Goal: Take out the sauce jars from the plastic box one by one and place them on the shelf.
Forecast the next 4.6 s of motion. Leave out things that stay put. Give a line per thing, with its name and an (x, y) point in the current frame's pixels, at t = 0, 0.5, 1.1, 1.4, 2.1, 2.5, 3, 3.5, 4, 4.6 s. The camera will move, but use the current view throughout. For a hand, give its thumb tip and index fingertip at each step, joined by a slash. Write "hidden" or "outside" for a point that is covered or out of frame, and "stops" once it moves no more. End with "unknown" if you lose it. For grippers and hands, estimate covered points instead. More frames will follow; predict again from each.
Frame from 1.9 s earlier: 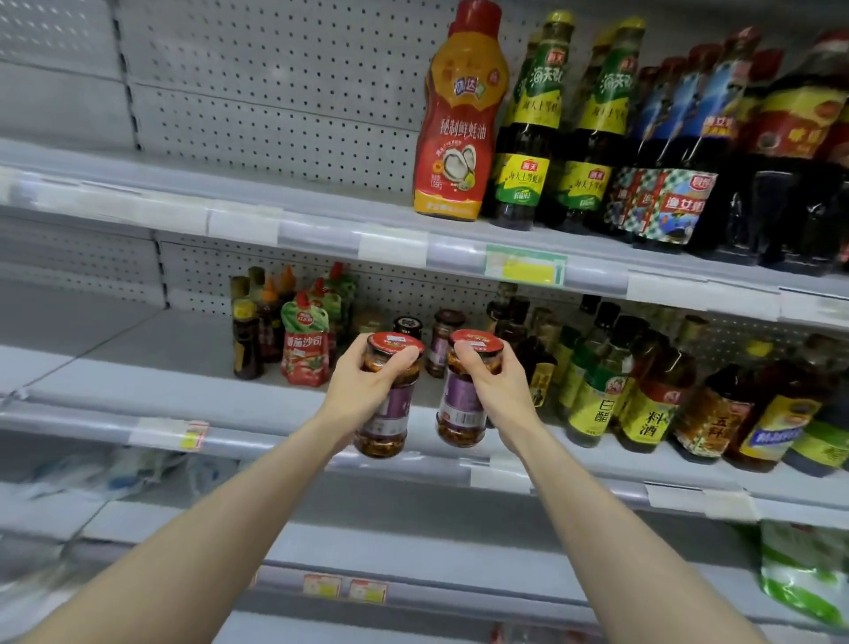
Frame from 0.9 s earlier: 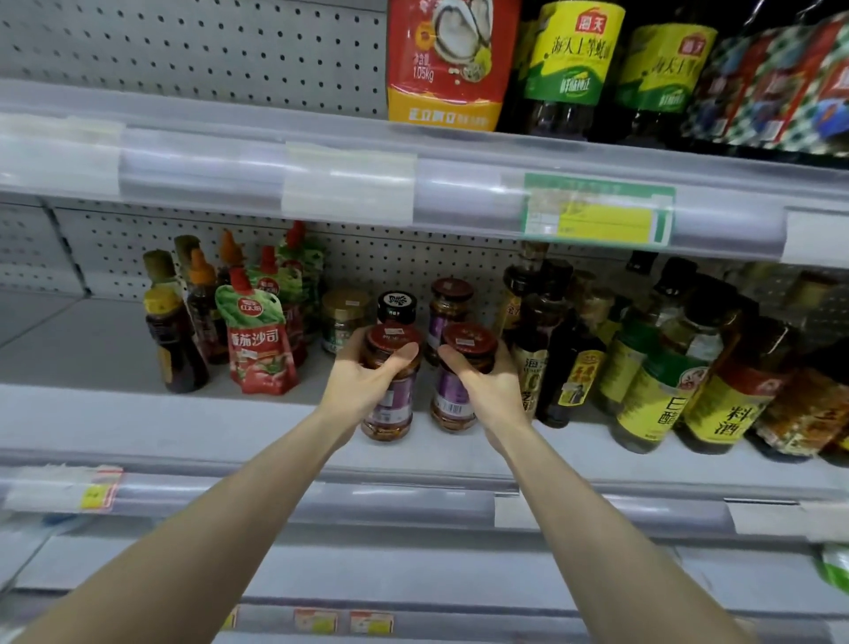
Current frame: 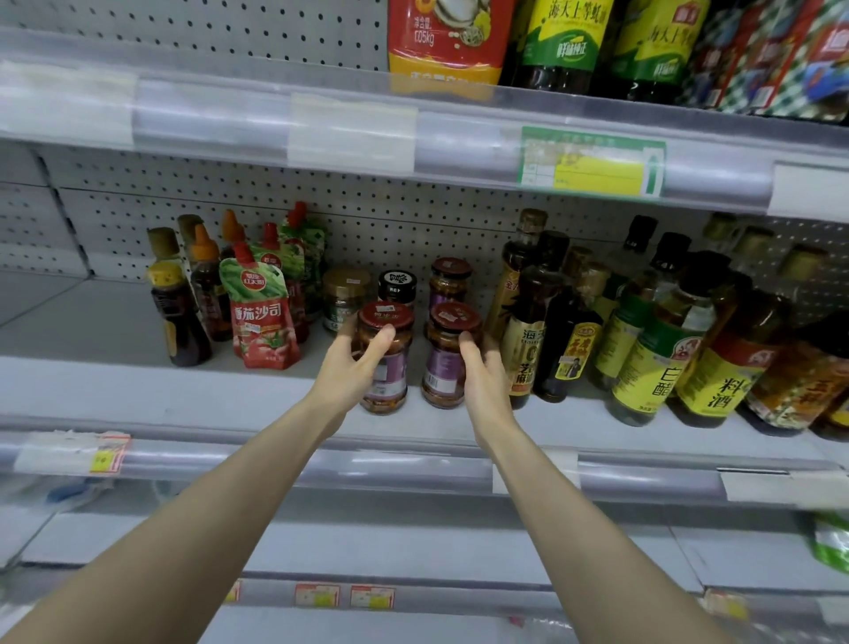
red-lidded sauce jar with purple label: (448, 356) (447, 365) (444, 369) (446, 369) (457, 375) (457, 371) (456, 363) (452, 343) (450, 335) (447, 331)
right hand: (464, 329)/(473, 330) (455, 331)/(478, 325) (439, 330)/(475, 317) (434, 330)/(469, 315) (447, 333)/(480, 328) (449, 341)/(483, 330) (456, 333)/(482, 319) (447, 310)/(475, 302) (444, 302)/(470, 295) (445, 301)/(469, 293)

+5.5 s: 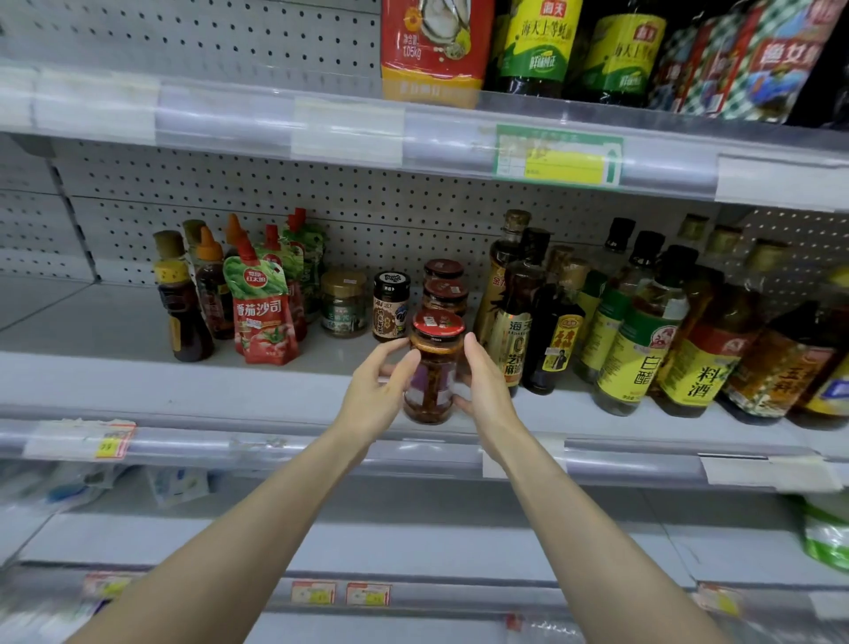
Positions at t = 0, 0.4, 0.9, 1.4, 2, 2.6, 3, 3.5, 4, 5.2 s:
red-lidded sauce jar with purple label: (432, 367) (439, 370) (444, 373) (446, 373) (444, 374) (450, 369) (447, 355) (447, 348) (447, 343) (452, 349)
left hand: (416, 347)/(414, 333) (423, 350)/(423, 342) (419, 358)/(431, 358) (414, 358)/(424, 359) (419, 360)/(428, 343) (432, 348)/(450, 341) (427, 336)/(444, 333) (425, 332)/(446, 330) (425, 328)/(441, 322) (415, 416)/(414, 403)
right hand: (464, 332)/(448, 331) (473, 340)/(456, 332) (470, 348)/(468, 339) (472, 351)/(473, 344) (469, 360)/(468, 347) (477, 345)/(466, 343) (476, 339)/(466, 338) (473, 337)/(466, 332) (474, 332)/(464, 330) (476, 409)/(464, 395)

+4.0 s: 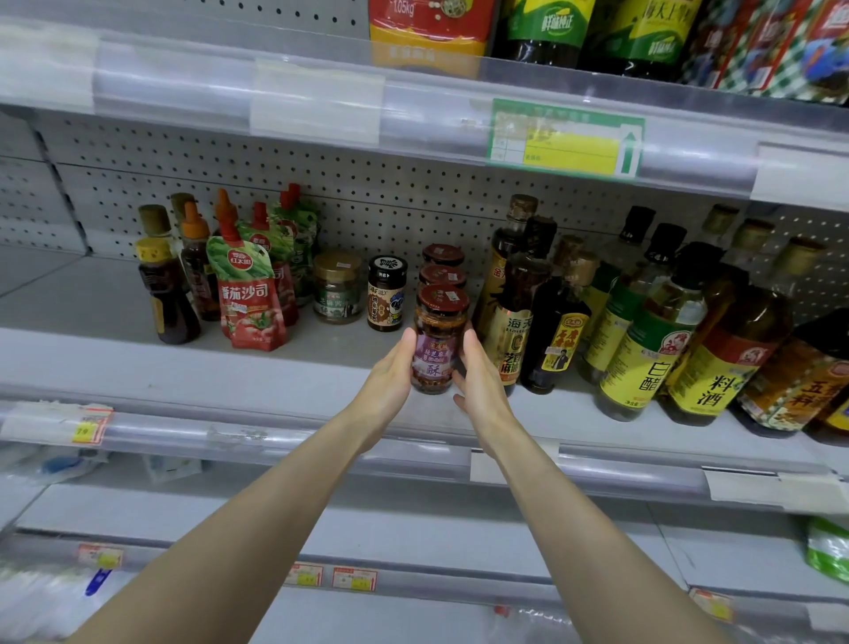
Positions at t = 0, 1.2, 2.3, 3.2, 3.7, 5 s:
left hand: (413, 323)/(432, 317) (396, 420)/(399, 403) outside outside outside outside
right hand: (468, 329)/(459, 324) (461, 415)/(451, 398) outside outside outside outside

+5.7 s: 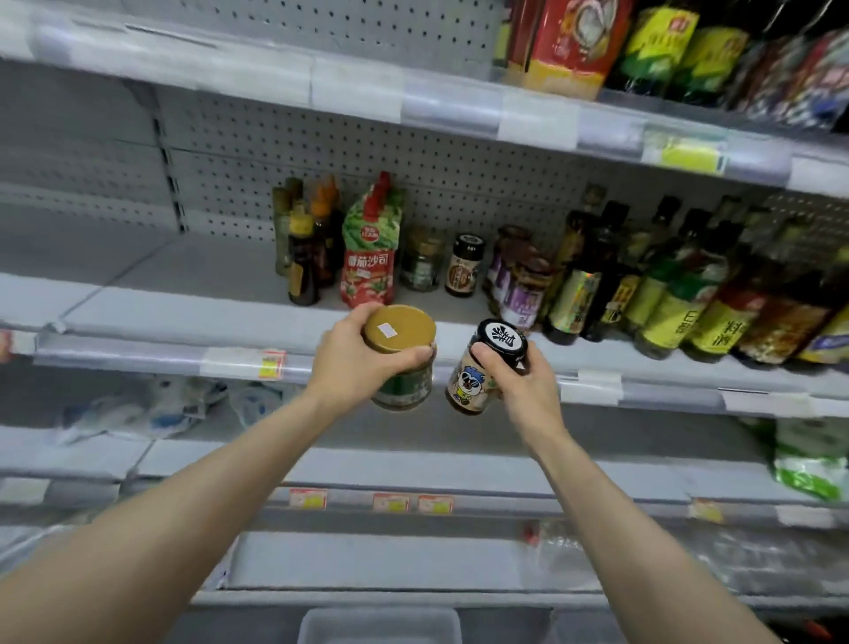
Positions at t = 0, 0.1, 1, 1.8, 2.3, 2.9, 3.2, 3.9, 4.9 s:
gold-lidded jar with green label: (401, 356) (409, 333) (431, 291) (432, 292) (431, 291) (432, 288) (432, 287) (432, 280) (433, 278)
small black-lidded jar: (484, 367) (490, 341) (485, 291) (477, 293) (479, 291) (480, 289) (476, 285) (472, 275) (472, 271)
left hand: (432, 349)/(386, 305) (438, 326)/(393, 285) (452, 283)/(413, 266) (442, 281)/(420, 270) (441, 280)/(419, 268) (441, 276)/(418, 266) (441, 274)/(416, 264) (441, 268)/(418, 253) (441, 268)/(417, 253)
right hand: (475, 346)/(492, 332) (478, 321)/(493, 307) (471, 275)/(485, 267) (491, 270)/(487, 275) (487, 269)/(492, 274) (487, 270)/(495, 271) (480, 266)/(494, 266) (479, 254)/(493, 256) (477, 252)/(494, 251)

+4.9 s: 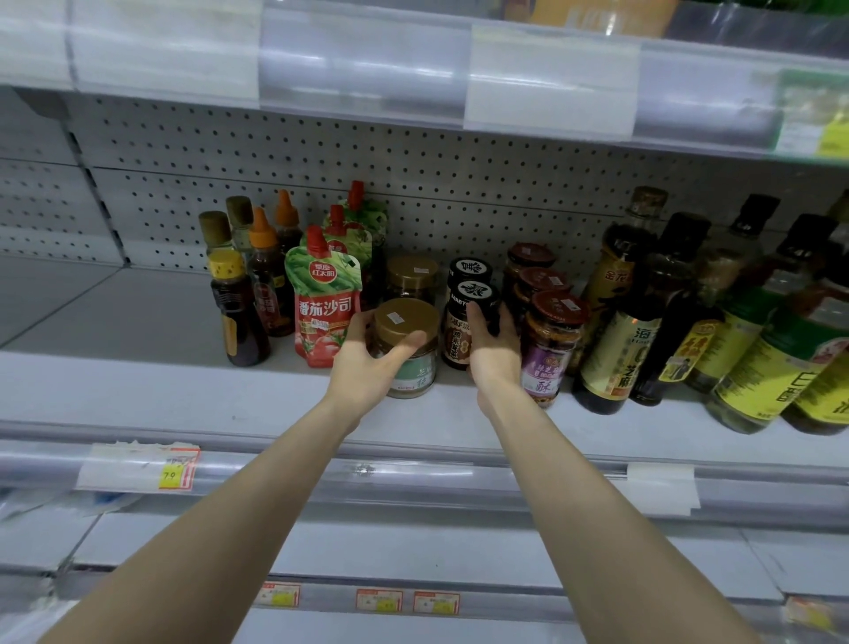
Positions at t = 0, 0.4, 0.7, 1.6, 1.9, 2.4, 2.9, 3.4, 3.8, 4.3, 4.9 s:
gold-lidded jar with green label: (406, 347) (413, 353) (415, 362) (408, 367) (405, 365) (410, 366) (409, 365) (403, 352) (403, 337) (404, 328) (406, 326)
left hand: (419, 329)/(388, 306) (413, 340)/(396, 316) (393, 344)/(390, 339) (384, 347)/(381, 345) (383, 353)/(378, 352) (381, 361)/(384, 372) (383, 362)/(384, 358) (385, 349)/(397, 349) (386, 334)/(398, 338) (387, 323)/(398, 325) (386, 320)/(399, 321)
right hand: (473, 300)/(500, 293) (439, 339)/(423, 350) (444, 338)/(427, 350) (437, 340)/(423, 352) (431, 343)/(417, 348) (439, 339)/(424, 343) (436, 346)/(422, 347) (435, 344)/(429, 339) (429, 329)/(412, 347) (422, 318)/(420, 324) (425, 316)/(425, 323)

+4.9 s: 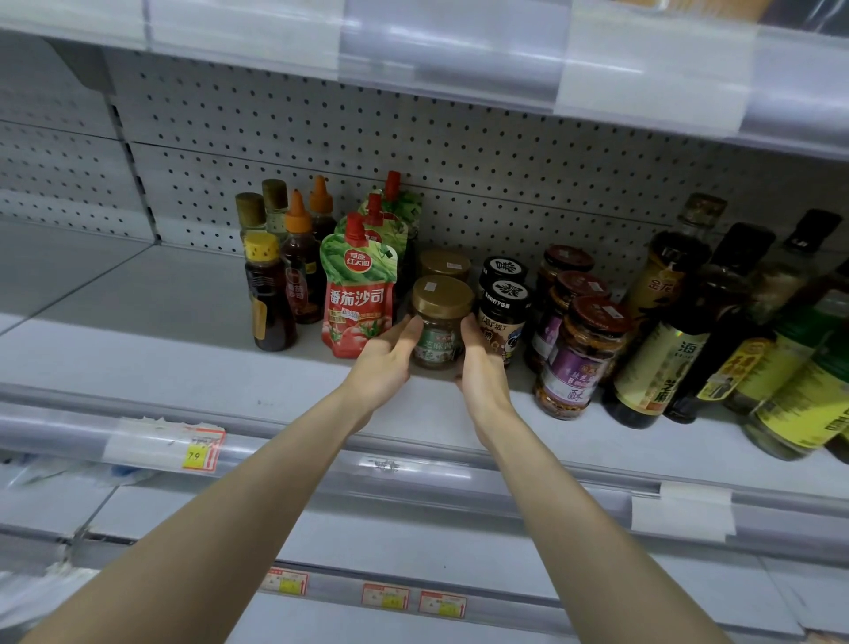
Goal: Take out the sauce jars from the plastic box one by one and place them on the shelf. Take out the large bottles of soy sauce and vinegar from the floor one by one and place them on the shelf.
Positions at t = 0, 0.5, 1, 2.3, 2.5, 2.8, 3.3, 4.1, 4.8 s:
left hand: (419, 314)/(431, 316) (421, 316)/(434, 319) (453, 366)/(441, 346) outside outside outside outside outside unknown
right hand: (458, 312)/(455, 320) (459, 310)/(447, 325) (515, 373)/(508, 361) outside outside outside outside outside unknown

